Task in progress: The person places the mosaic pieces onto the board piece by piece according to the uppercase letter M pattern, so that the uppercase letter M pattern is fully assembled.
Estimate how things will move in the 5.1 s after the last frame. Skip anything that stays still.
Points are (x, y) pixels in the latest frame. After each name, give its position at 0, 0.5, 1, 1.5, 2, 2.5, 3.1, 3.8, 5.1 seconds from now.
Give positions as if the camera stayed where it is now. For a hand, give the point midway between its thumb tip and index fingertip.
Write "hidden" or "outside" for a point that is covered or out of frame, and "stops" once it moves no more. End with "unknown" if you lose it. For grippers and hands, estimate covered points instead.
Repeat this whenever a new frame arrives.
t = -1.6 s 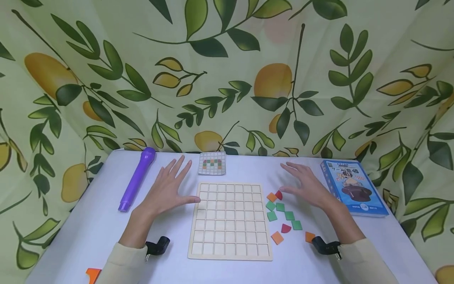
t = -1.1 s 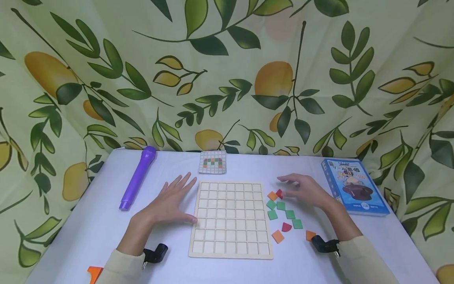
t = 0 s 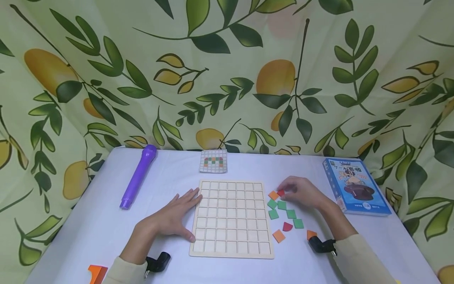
red quarter-circle tile: (281, 192) (282, 191) (277, 188) (262, 191) (244, 194) (231, 198) (219, 200) (214, 202) (213, 203)
right hand: (282, 195) (283, 194) (277, 191) (264, 192) (244, 198) (230, 204) (219, 202) (215, 205) (215, 207)

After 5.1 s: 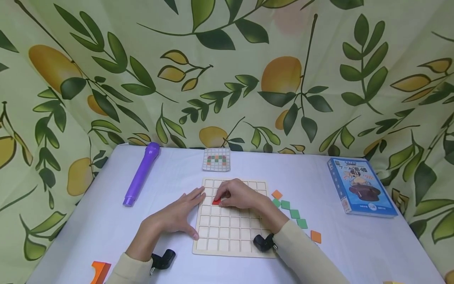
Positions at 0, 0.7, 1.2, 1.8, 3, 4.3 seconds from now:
green square tile: (285, 204) (285, 204) (285, 204) (285, 204) (285, 203) (254, 199)
right hand: (218, 205) (219, 204) (236, 194) (273, 190) (288, 206) (258, 201)

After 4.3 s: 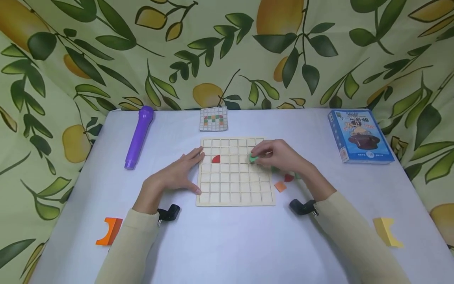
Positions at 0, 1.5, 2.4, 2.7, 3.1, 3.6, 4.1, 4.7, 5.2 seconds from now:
green square tile: (253, 159) (225, 160) stops
right hand: (256, 162) (226, 163) (227, 165) (233, 158) (257, 149) (279, 144) (279, 153) stops

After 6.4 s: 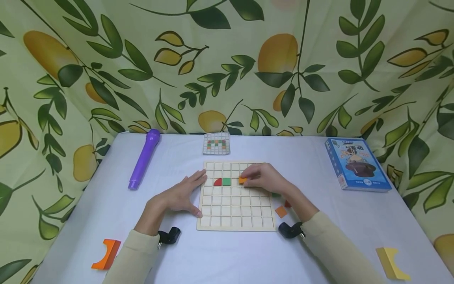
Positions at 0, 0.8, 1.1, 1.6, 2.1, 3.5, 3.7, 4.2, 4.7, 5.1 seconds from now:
right hand: (244, 182) (235, 186) (236, 186) (236, 186) (237, 184) (276, 185) (276, 186) (279, 188) (279, 183) (270, 181)

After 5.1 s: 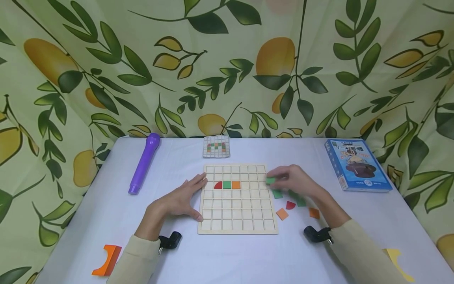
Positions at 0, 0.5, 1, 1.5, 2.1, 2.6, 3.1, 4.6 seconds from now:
green square tile: (270, 181) (254, 183) (246, 185) stops
right hand: (271, 183) (256, 185) (247, 188) (246, 188) (247, 189) (246, 190) (255, 184) (290, 205)

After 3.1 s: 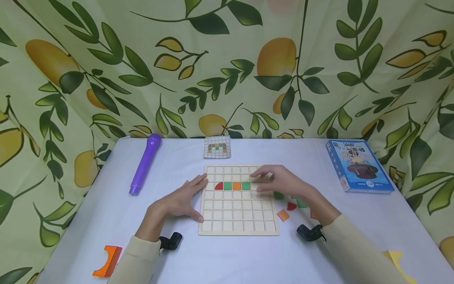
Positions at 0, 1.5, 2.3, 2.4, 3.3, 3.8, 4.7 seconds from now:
red quarter-circle tile: (292, 206) (292, 206) (292, 205) (291, 205) (281, 189) (274, 186) (267, 186)
right hand: (256, 185) (291, 206) (290, 208) (290, 208) (280, 191) (274, 187) (268, 189)

